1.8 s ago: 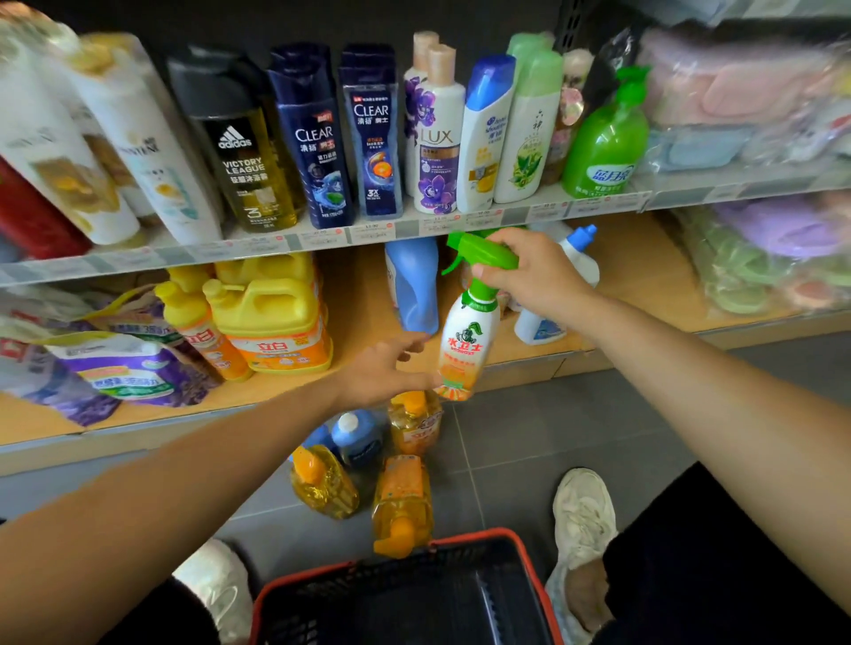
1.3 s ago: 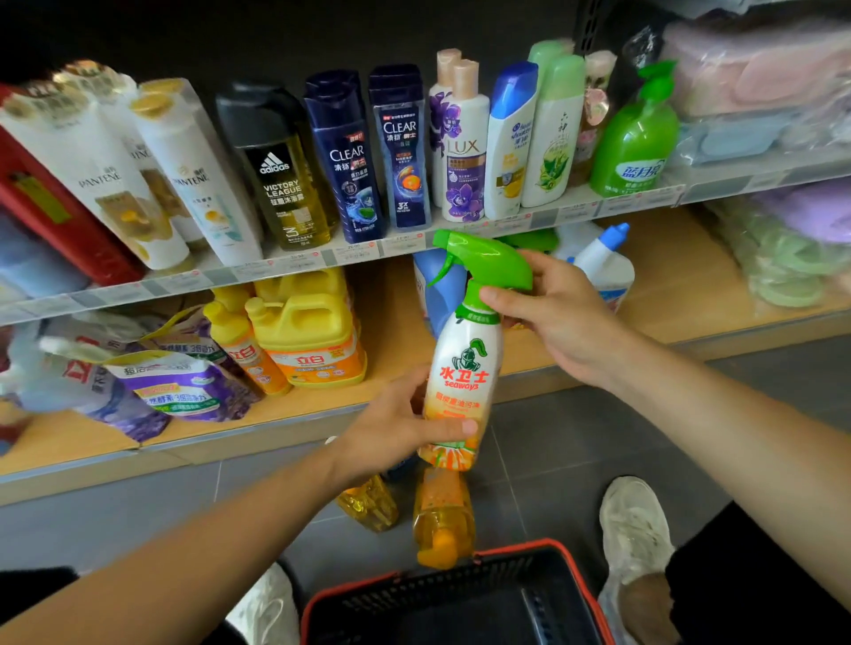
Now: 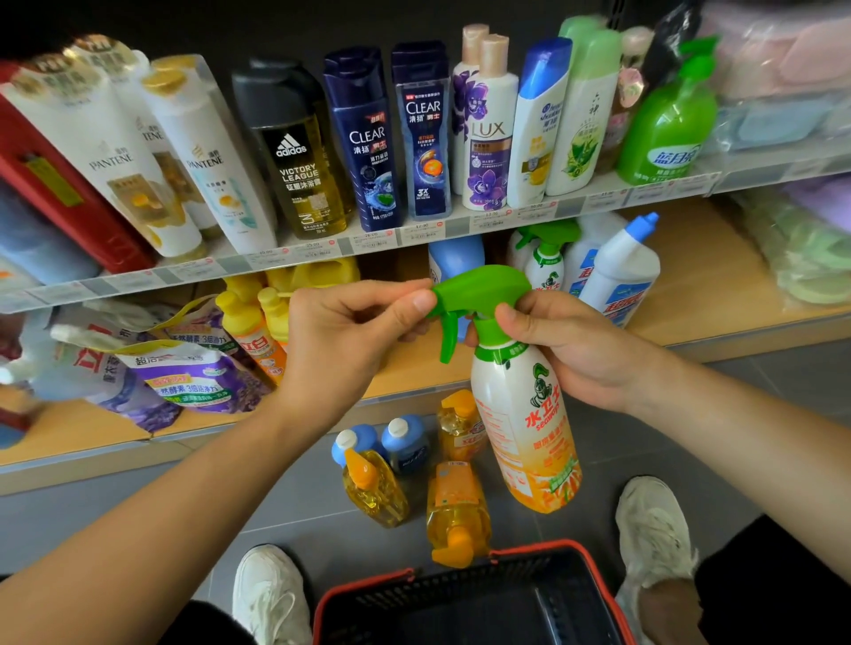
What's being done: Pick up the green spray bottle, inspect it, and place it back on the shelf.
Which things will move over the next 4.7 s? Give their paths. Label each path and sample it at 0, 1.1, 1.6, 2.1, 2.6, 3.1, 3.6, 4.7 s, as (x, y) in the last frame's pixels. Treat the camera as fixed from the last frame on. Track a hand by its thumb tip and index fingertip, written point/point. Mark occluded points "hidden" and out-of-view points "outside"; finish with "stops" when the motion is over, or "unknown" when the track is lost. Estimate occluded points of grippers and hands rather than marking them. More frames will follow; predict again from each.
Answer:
white and orange spray bottle with green trigger: (516, 395) (516, 412) (510, 414) (481, 378) (478, 377) (485, 376) (479, 369) (480, 364)
left hand: (422, 298)/(427, 278) (423, 314)/(428, 282) (395, 293)/(421, 263) (499, 444)/(473, 382) (513, 434)/(453, 383) (483, 416)/(494, 393) (511, 421)/(453, 368) (460, 385)/(476, 364)
right hand: (496, 313)/(464, 318) (491, 313)/(463, 329) (492, 305)/(458, 324) (483, 289)/(464, 288) (474, 300)/(481, 324) (491, 270)/(452, 281) (480, 283)/(485, 300) (492, 397)/(452, 321)

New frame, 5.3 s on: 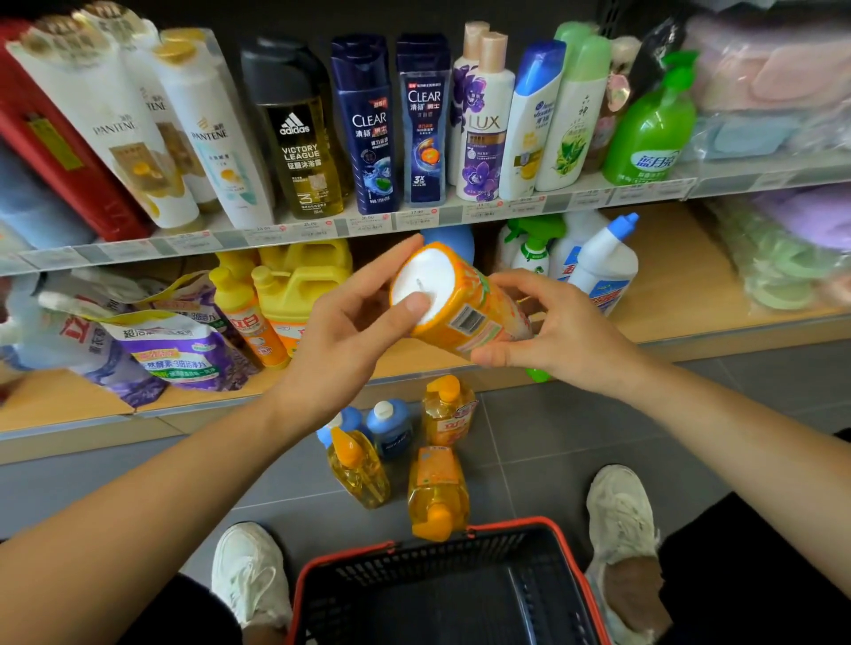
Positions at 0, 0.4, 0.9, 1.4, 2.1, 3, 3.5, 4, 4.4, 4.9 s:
white and orange spray bottle with green trigger: (472, 313) (459, 331) (453, 340) (450, 346) (510, 345) (508, 445) (492, 437) (476, 453) stops
white and orange spray bottle with green trigger: (532, 255) (532, 255) (532, 255) (532, 255) (532, 255) (532, 255) (551, 255) (528, 274) (500, 360) (416, 337)
left hand: (420, 299)/(421, 244) (432, 321)/(435, 259) (434, 310)/(448, 262) (373, 283)/(402, 268) (475, 472)/(469, 430) (518, 436)/(502, 443) (485, 419)/(487, 410) (462, 379)/(465, 375) (473, 320)/(482, 282) (398, 265)/(401, 237)
right hand: (472, 354)/(476, 290) (459, 360)/(452, 318) (447, 363)/(447, 322) (453, 367)/(447, 334) (521, 324)/(493, 336) (539, 289)/(551, 260) (501, 275)/(526, 258) (499, 308)/(508, 283) (496, 369)/(481, 336) (441, 382)/(444, 314)

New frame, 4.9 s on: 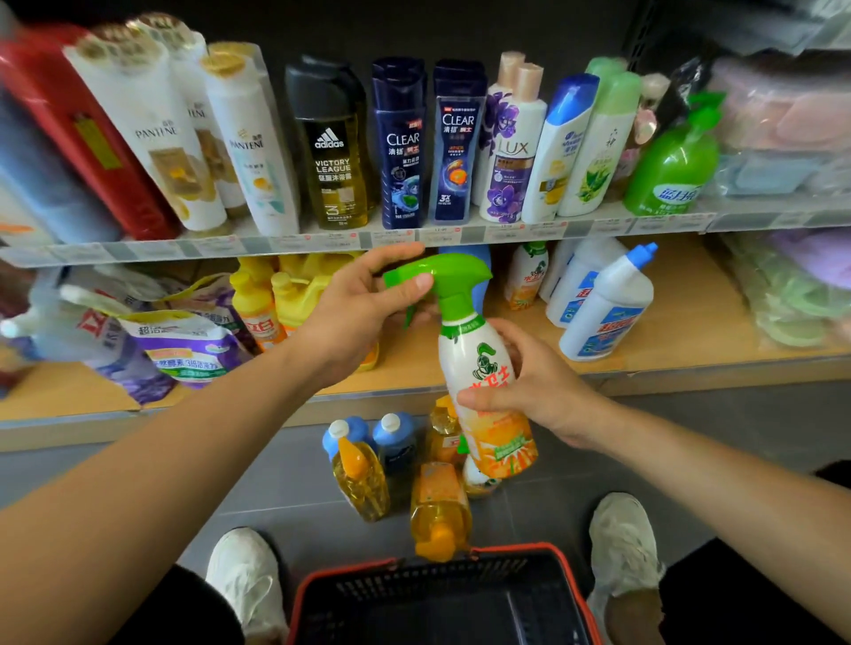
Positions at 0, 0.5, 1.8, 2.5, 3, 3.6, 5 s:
white and orange spray bottle with green trigger: (480, 370) (457, 347) (469, 359) (481, 341) (460, 342) (460, 339) (490, 333)
left hand: (426, 283)/(428, 255) (411, 275)/(409, 245) (382, 234)/(390, 225) (407, 272)/(398, 259) (445, 282)/(434, 298) (442, 272)/(441, 268) (452, 324)/(458, 312)
right hand: (460, 401)/(465, 333) (454, 371)/(437, 329) (460, 389)/(442, 339) (446, 377)/(459, 312) (435, 381)/(447, 299) (433, 387)/(449, 285) (465, 353)/(478, 287)

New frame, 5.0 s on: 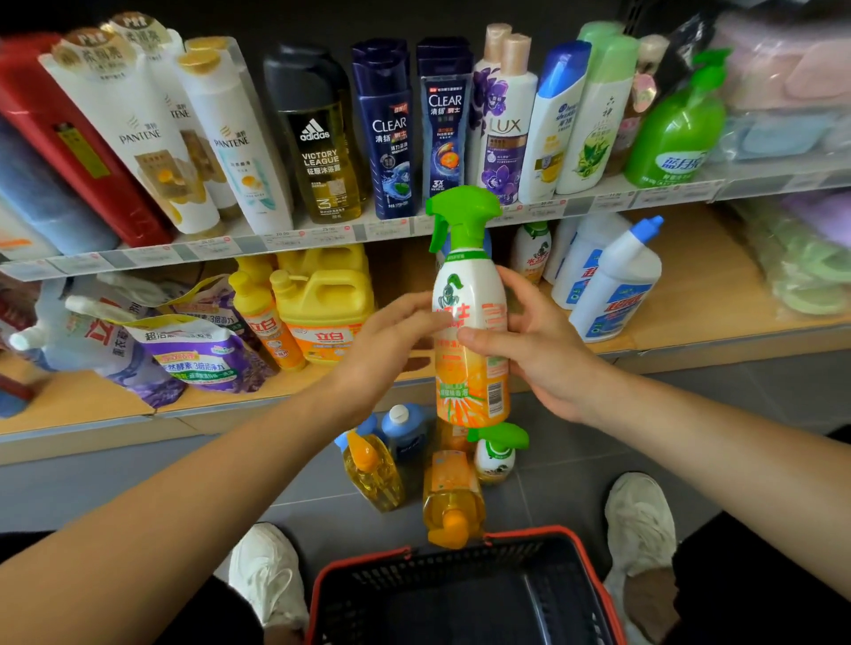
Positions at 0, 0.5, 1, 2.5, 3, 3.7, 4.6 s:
white and orange spray bottle with green trigger: (471, 319) (497, 298) (490, 348) (494, 358) (501, 360) (508, 341) (544, 431)
left hand: (448, 312)/(454, 299) (484, 378)/(458, 332) (477, 357)/(457, 302) (473, 330)/(468, 306) (455, 332)/(478, 309) (471, 435)/(482, 380) (528, 413)/(537, 433)
right hand: (462, 341)/(474, 272) (507, 309)/(499, 297) (494, 394)/(494, 303) (480, 395)/(483, 315) (479, 387)/(487, 310) (507, 331)/(500, 295) (565, 428)/(531, 368)

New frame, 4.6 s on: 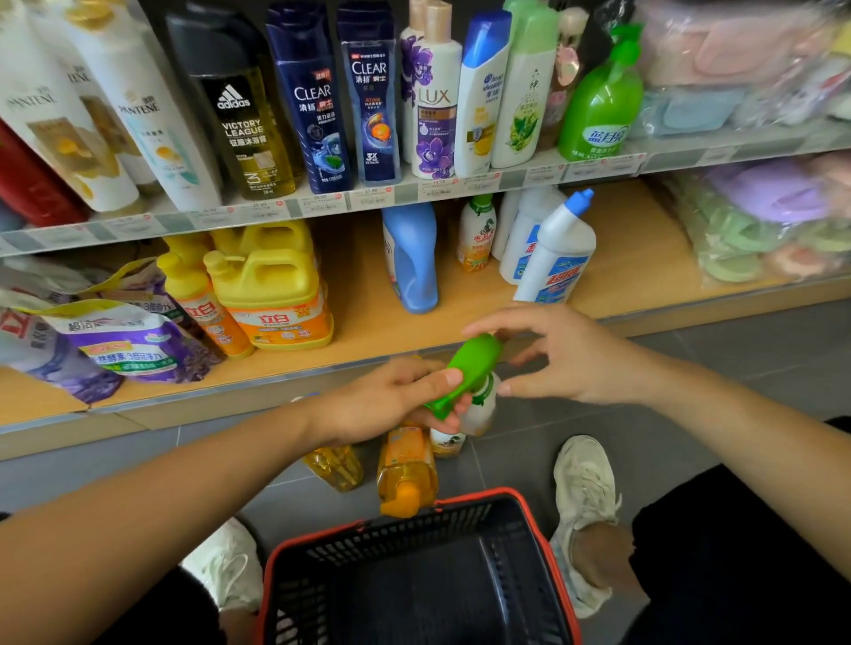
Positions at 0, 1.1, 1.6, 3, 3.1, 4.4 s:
white and orange spray bottle with green trigger: (472, 392) (490, 402) (492, 410) stops
white and orange spray bottle with green trigger: (476, 231) (476, 231) (476, 231) (463, 262) (465, 270) (383, 361)
left hand: (458, 377)/(472, 398) (447, 393)/(431, 351) (447, 390)/(428, 354) (445, 388)/(430, 355) (447, 392)/(430, 355) (328, 273)/(322, 242)
right hand: (494, 390)/(461, 334) (497, 395)/(492, 378) (476, 354)/(476, 339) (464, 292)/(490, 253) (468, 305)/(487, 261) (417, 400)/(412, 322)

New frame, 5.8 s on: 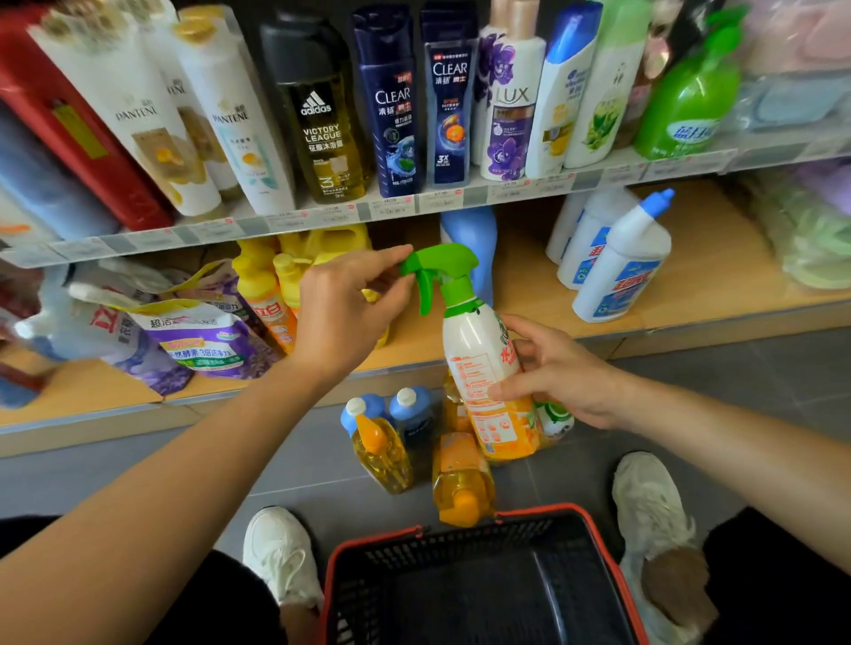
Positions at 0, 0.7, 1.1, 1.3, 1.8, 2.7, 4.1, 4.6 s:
white and orange spray bottle with green trigger: (480, 356) (491, 340) (488, 344) (487, 335) (471, 347) (472, 365) (471, 352) (472, 358)
left hand: (403, 272)/(402, 241) (405, 265)/(400, 251) (400, 254)/(403, 240) (380, 255)/(405, 240) (433, 287)/(455, 292) (453, 272)/(477, 284) (461, 282)/(436, 321) (458, 280)/(449, 319)
right hand: (494, 401)/(479, 324) (482, 387)/(487, 303) (479, 389)/(488, 307) (480, 379)/(500, 313) (497, 355)/(460, 348) (470, 383)/(443, 356) (456, 390)/(465, 334) (463, 379)/(457, 343)

